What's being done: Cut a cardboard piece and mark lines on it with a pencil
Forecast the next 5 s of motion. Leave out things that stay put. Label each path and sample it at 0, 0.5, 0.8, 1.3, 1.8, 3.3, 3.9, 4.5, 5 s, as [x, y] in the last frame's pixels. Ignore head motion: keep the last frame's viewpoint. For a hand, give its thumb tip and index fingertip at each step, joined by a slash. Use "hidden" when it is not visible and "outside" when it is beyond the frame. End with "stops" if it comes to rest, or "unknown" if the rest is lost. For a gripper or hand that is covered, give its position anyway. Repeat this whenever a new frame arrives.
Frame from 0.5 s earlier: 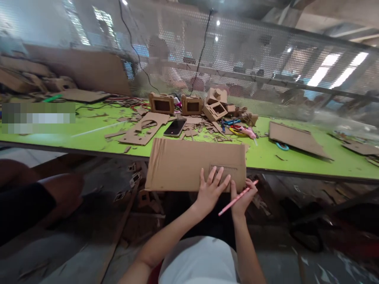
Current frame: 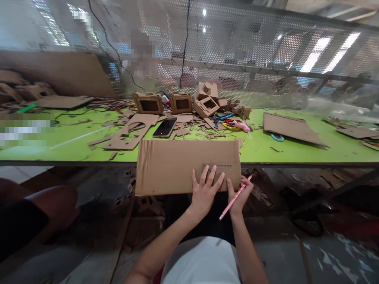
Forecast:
pink pencil: [236, 198] [234, 200] [234, 200] [233, 200] [233, 200] [237, 202] [249, 196] [241, 192] [236, 159]
right hand: [228, 179]/[241, 182] [226, 181]/[238, 183] [227, 182]/[238, 184] [227, 182]/[238, 184] [227, 182]/[237, 184] [238, 182]/[241, 183] [226, 173]/[226, 173] [221, 172]/[218, 172] [217, 162]/[217, 166]

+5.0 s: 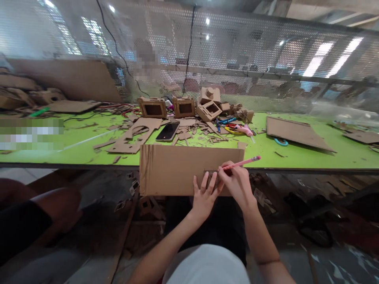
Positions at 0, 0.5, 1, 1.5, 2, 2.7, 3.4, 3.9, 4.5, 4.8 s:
long rectangular cardboard sheet: [192, 171] [192, 171] [190, 171] [189, 171] [189, 172] [189, 172] [189, 173] [182, 170] stops
pink pencil: [239, 164] [257, 167] [264, 180] [268, 177] [269, 175] [268, 177] [251, 213] [248, 217] stops
clear plastic set square: [216, 176] [217, 176] [217, 177] [217, 177] [218, 177] [217, 176] [217, 177] [229, 181] stops
left hand: [211, 188]/[224, 180] [211, 189]/[225, 179] [209, 191]/[225, 179] [210, 191]/[224, 180] [211, 191]/[225, 180] [212, 190]/[225, 180] [211, 192]/[224, 181] [232, 196]/[241, 185] stops
right hand: [220, 167]/[220, 171] [230, 168]/[231, 170] [236, 172]/[236, 172] [240, 170]/[240, 172] [239, 170]/[240, 172] [237, 170]/[237, 172] [238, 189]/[240, 187] [233, 193]/[234, 188] [230, 195]/[232, 186] [230, 194]/[232, 186]

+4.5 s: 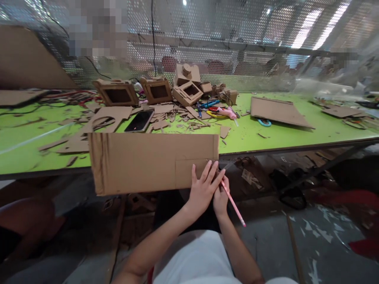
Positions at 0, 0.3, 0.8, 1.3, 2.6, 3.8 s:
pink pencil: [232, 200] [232, 201] [231, 201] [231, 201] [231, 202] [243, 157]

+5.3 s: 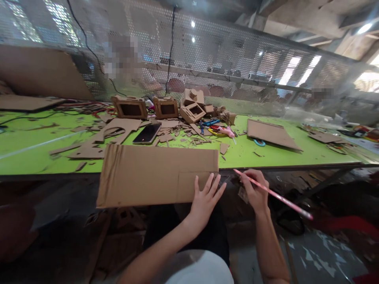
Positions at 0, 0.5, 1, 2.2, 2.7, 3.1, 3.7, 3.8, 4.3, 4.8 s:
long rectangular cardboard sheet: [160, 175] [160, 181] [190, 172] [179, 173] [177, 169] stops
pink pencil: [273, 193] [229, 219] [254, 223] [242, 216] [240, 216] [239, 216] [238, 216] [238, 216] [254, 207] [225, 165]
clear plastic set square: [214, 180] [212, 181] [205, 178] [184, 180] stops
left hand: [216, 194]/[226, 183] [217, 196]/[225, 185] [208, 202]/[208, 183] [189, 195]/[194, 181] [187, 195]/[193, 179] [186, 195]/[192, 179] [187, 194]/[193, 180] [187, 194]/[193, 180] [187, 194]/[192, 180] [189, 197]/[193, 180]
right hand: [242, 174]/[242, 174] [212, 196]/[212, 189] [236, 196]/[235, 198] [224, 194]/[225, 194] [221, 195]/[223, 195] [221, 195]/[223, 195] [220, 195]/[223, 195] [220, 195]/[223, 196] [255, 188]/[249, 187] [196, 170]/[202, 168]

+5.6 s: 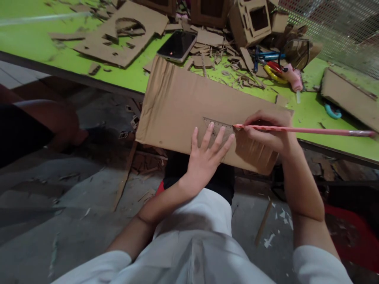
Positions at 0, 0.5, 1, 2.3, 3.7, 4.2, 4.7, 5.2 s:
long rectangular cardboard sheet: [213, 121] [214, 123] [214, 121] [221, 124] [220, 123] [221, 123] [220, 124] [216, 124]
pink pencil: [302, 130] [259, 118] [308, 132] [282, 106] [269, 130] [238, 120] [257, 124] [279, 147]
clear plastic set square: [220, 130] [218, 131] [220, 130] [199, 127] [197, 124] [196, 123] [198, 124] [197, 126]
left hand: [219, 153]/[234, 136] [219, 154]/[233, 137] [219, 154]/[234, 136] [199, 144]/[210, 130] [199, 144]/[210, 130] [199, 144]/[210, 130] [200, 144]/[210, 130] [196, 145]/[211, 129]
right hand: [244, 128]/[242, 129] [210, 122]/[212, 119] [248, 132]/[250, 131] [245, 95]/[246, 94] [221, 123]/[221, 125] [195, 115]/[195, 116] [207, 119]/[209, 121] [262, 131]/[275, 113]

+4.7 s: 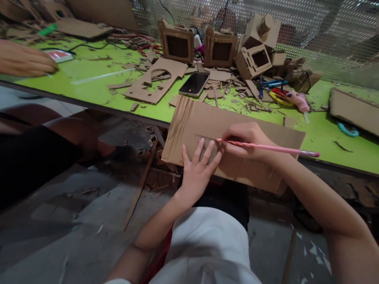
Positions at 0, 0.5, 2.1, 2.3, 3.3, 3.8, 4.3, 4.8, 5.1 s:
pink pencil: [266, 148] [291, 168] [282, 164] [282, 164] [267, 152] [258, 144] [257, 149] [256, 149] [289, 132]
clear plastic set square: [211, 146] [210, 148] [223, 151] [223, 151] [224, 150] [222, 150] [222, 150] [224, 151] [226, 151]
left hand: [213, 164]/[222, 152] [209, 165]/[223, 150] [225, 175]/[234, 155] [225, 175]/[235, 155] [218, 167]/[237, 154] [225, 168]/[235, 158] stops
right hand: [220, 144]/[221, 145] [272, 152]/[282, 136] [262, 155]/[275, 140] [262, 155]/[275, 140] unknown

